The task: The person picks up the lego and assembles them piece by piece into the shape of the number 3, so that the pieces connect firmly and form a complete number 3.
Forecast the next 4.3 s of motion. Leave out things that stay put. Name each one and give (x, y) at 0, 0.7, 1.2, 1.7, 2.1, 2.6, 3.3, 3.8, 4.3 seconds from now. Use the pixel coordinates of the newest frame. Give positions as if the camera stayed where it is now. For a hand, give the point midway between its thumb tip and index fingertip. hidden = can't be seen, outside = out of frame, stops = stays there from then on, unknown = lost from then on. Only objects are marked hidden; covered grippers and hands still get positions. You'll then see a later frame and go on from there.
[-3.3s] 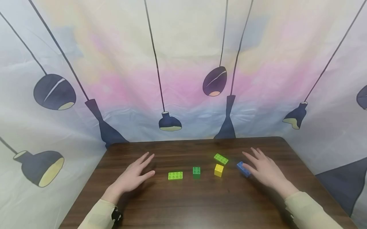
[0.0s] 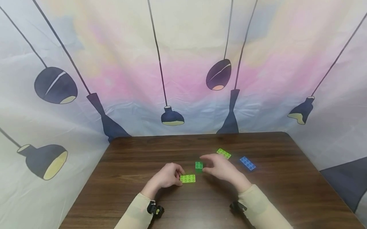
light green flat lego plate: (188, 179) (194, 184) stops
dark green square lego brick: (199, 167) (199, 167) (199, 166) (199, 168) (200, 168) (200, 169) (201, 170) (203, 173) (203, 174)
left hand: (178, 181) (184, 187) stops
right hand: (197, 165) (195, 166) (193, 169) (195, 170) (195, 170) (195, 171) (196, 172) (199, 176) (199, 176)

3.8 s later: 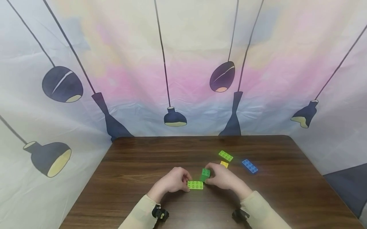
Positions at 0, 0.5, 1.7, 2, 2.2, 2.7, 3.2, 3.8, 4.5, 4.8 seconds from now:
dark green square lego brick: (205, 174) (205, 175) (201, 180) (200, 181) stops
right hand: (201, 177) (201, 177) (197, 183) (196, 185) stops

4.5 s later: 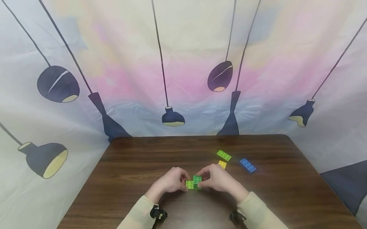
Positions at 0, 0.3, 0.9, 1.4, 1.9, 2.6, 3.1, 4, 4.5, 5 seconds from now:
right hand: (193, 184) (193, 184) (193, 183) (193, 183) (194, 182) (199, 174) (216, 170) (244, 163) (247, 167) (247, 169)

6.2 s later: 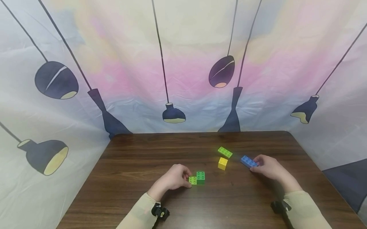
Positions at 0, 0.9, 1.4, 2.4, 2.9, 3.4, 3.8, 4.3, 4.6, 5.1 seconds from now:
blue rectangular lego brick: (249, 163) (249, 163) (249, 163) (249, 161) (246, 158) (244, 155) (241, 153) (235, 154) (228, 159) (221, 165)
right hand: (249, 166) (249, 166) (248, 166) (249, 163) (247, 160) (243, 158) (241, 155) (235, 156) (229, 161) (221, 167)

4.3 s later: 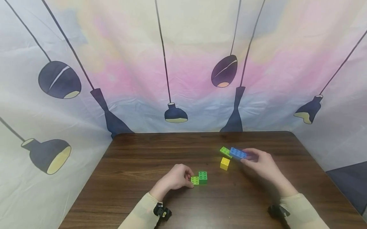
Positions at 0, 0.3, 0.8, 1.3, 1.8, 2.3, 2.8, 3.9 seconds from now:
blue rectangular lego brick: (238, 155) (231, 159) (223, 165) (212, 170) (201, 172) stops
right hand: (238, 156) (231, 162) (223, 167) (212, 172) (201, 173) (199, 174) stops

